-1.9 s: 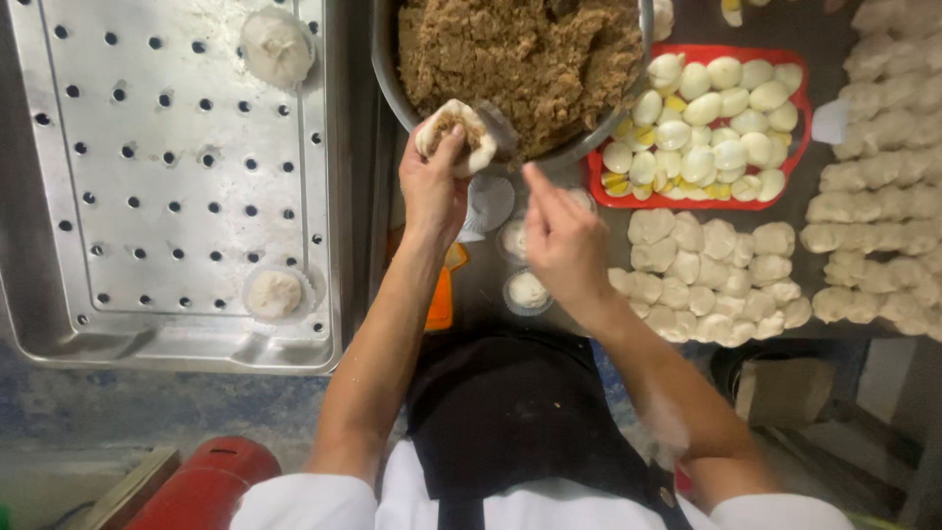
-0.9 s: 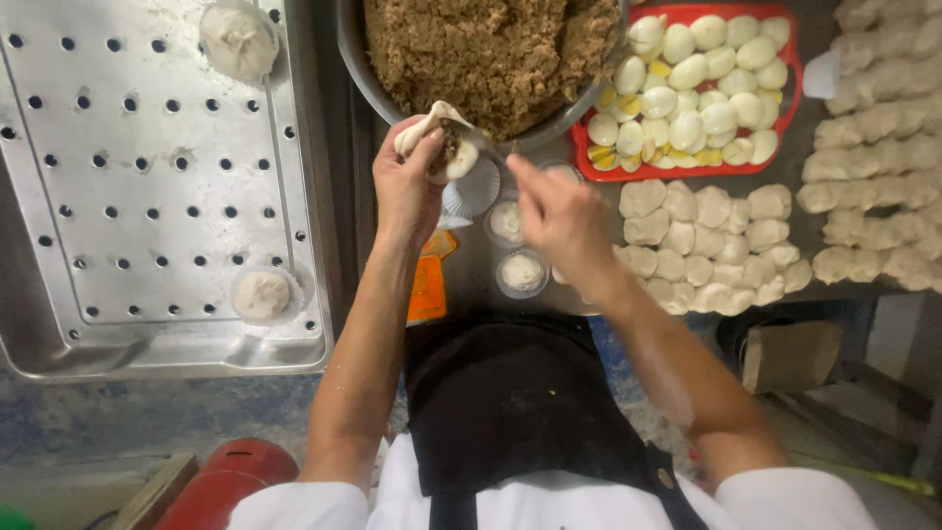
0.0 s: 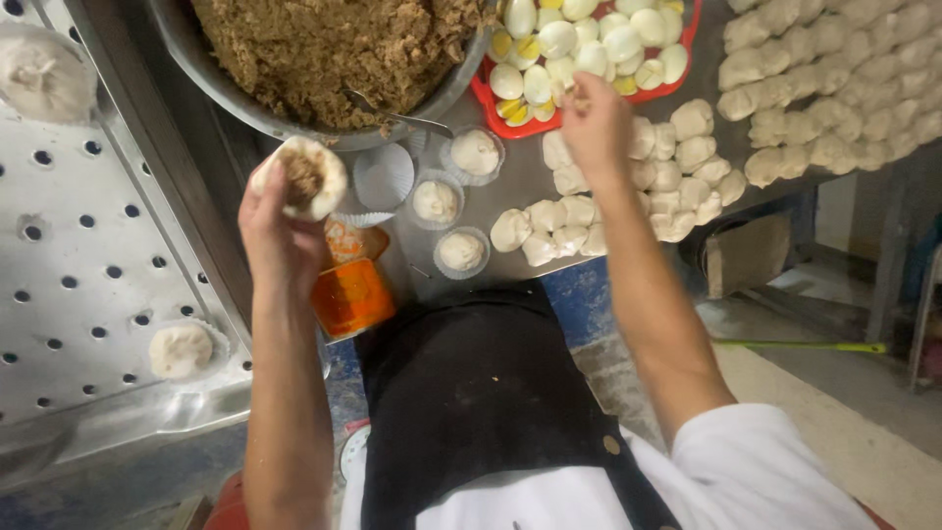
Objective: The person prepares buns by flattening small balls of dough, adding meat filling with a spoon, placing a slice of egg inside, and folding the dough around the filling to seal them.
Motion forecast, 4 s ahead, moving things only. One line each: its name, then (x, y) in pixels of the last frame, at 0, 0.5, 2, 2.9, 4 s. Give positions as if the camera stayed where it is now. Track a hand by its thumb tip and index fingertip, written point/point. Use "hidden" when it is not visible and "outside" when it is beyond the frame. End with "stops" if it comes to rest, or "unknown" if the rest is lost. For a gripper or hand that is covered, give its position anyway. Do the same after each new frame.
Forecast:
dough wrapper made into a bun: (302, 178) (387, 192) (436, 207) (431, 189) (429, 193)
boiled egg slice: (571, 97) (544, 109) (431, 209) hidden hidden
left hand: (277, 167)/(285, 151) (375, 179)/(381, 161) (433, 219)/(432, 173) (429, 221)/(410, 133) (416, 203)/(421, 149)
right hand: (567, 96)/(577, 76) (547, 118)/(552, 89) (476, 211)/(485, 184) (447, 216)/(445, 190) (431, 214)/(426, 185)

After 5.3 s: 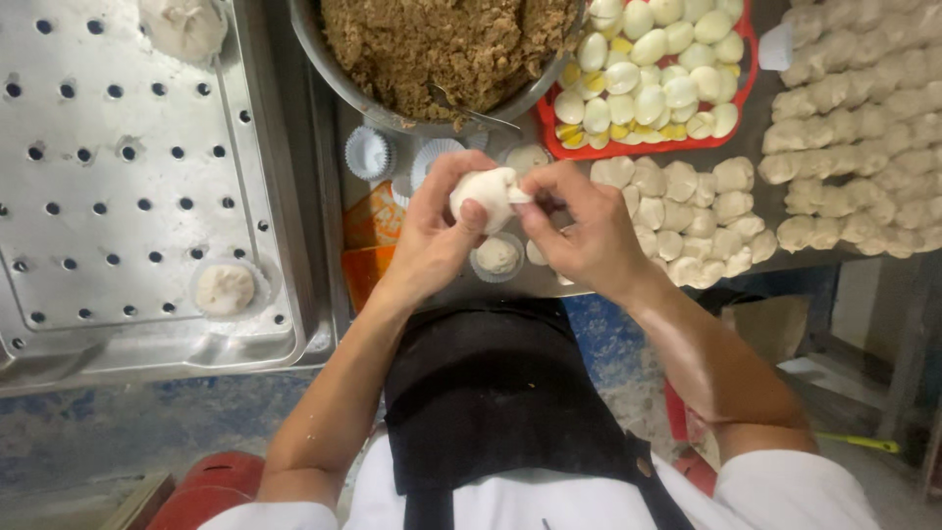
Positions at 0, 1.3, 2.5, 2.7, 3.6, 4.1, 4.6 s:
dough wrapper made into a bun: (484, 199) (452, 183) (590, 170) (597, 191) stops
piece of white dough: (569, 243) (569, 243) (569, 243) (577, 221) (505, 262) (479, 254) (466, 211)
white paper bun liner: (437, 160) (437, 160) (585, 172) (590, 198) stops
left hand: (477, 198)/(497, 162) (422, 215)/(418, 196) (405, 123)/(405, 109) (421, 147)/(421, 127) (481, 133)/(556, 106) (444, 150)/(447, 102) (477, 213)/(485, 204)
right hand: (519, 201)/(526, 183) (458, 203)/(446, 170) (574, 186)/(598, 159) (559, 236)/(575, 213) (457, 135)/(566, 80) (492, 246)/(495, 217) (517, 209)/(525, 163)

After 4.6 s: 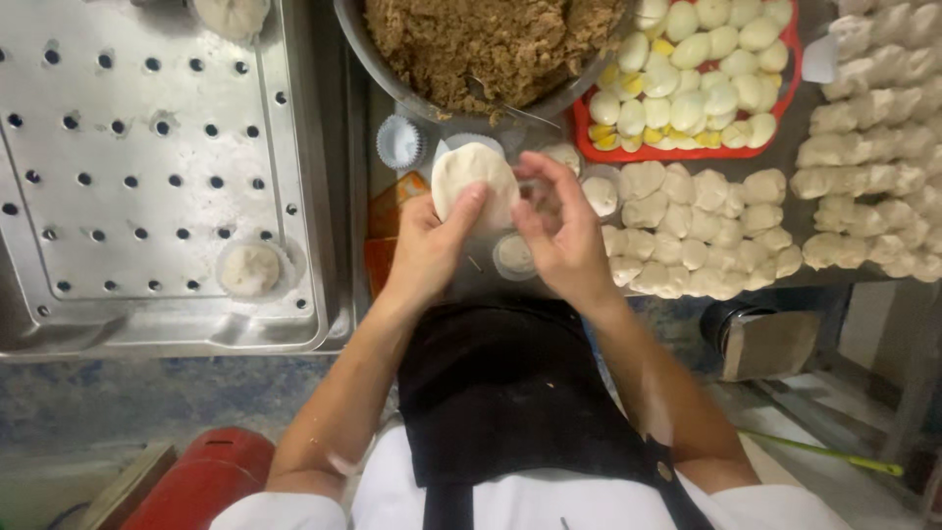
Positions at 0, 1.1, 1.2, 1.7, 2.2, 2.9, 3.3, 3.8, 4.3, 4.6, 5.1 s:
piece of white dough: (474, 185) (423, 154) (424, 153) (466, 48) (475, 55) (477, 69) (475, 74) (480, 85) (522, 120) (552, 130) (576, 170)
metal spoon: (515, 110) (477, 119) (480, 107) (523, 64) (531, 59) (557, 57) (605, 46) (621, 60) (702, 70) stops
boiled egg piece: hidden hidden hidden hidden hidden hidden hidden hidden (736, 94) (734, 113) (620, 185)
left hand: (485, 192)/(494, 185) (414, 145)/(426, 138) (417, 148)/(430, 140) (430, 31)/(460, 13) (475, 48)/(467, 28) (469, 61)/(468, 40) (461, 67)/(463, 44) (465, 82)/(465, 60) (473, 103)/(504, 93) (498, 108)/(537, 107) (544, 143)/(566, 147)
right hand: (526, 189)/(537, 144) (499, 121)/(484, 112) (514, 110)/(496, 103) (568, 123)/(554, 78) (556, 128)/(548, 83) (560, 132)/(554, 91) (566, 127)/(564, 92) (547, 111)/(539, 89) (717, 96)/(750, 80) (717, 111)/(752, 89) (609, 191)/(632, 163)

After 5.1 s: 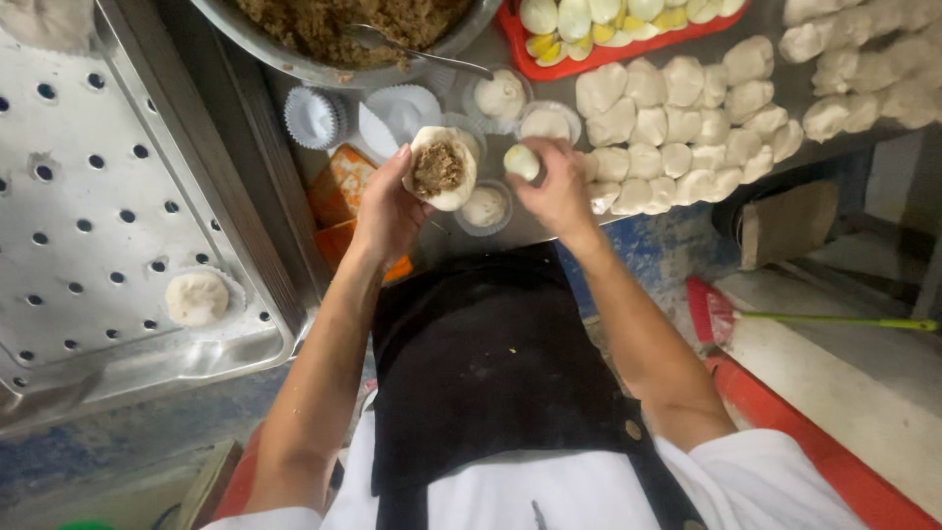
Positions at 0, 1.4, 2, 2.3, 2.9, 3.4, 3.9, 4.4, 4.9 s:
piece of white dough: (442, 168) (481, 181) (427, 234) (415, 232) (410, 228) (410, 224) (408, 218) (409, 219) (426, 220)
boiled egg piece: (521, 162) (497, 177) (426, 234) (406, 232) (405, 227) (402, 220) (402, 214) (403, 215) (426, 221)
left hand: (401, 148)/(439, 142) (481, 174)/(491, 161) (433, 237)/(435, 209) (416, 238)/(420, 199) (417, 229)/(424, 189) (407, 237)/(414, 193) (405, 228)/(412, 182) (404, 228)/(412, 188) (403, 215)/(427, 181)
right hand: (513, 171)/(527, 136) (502, 186)/(505, 172) (457, 245)/(446, 223) (448, 228)/(446, 214) (445, 235)/(432, 219) (486, 181)/(480, 166) (503, 177)/(507, 161) (507, 176)/(510, 168) (469, 213)/(464, 189)

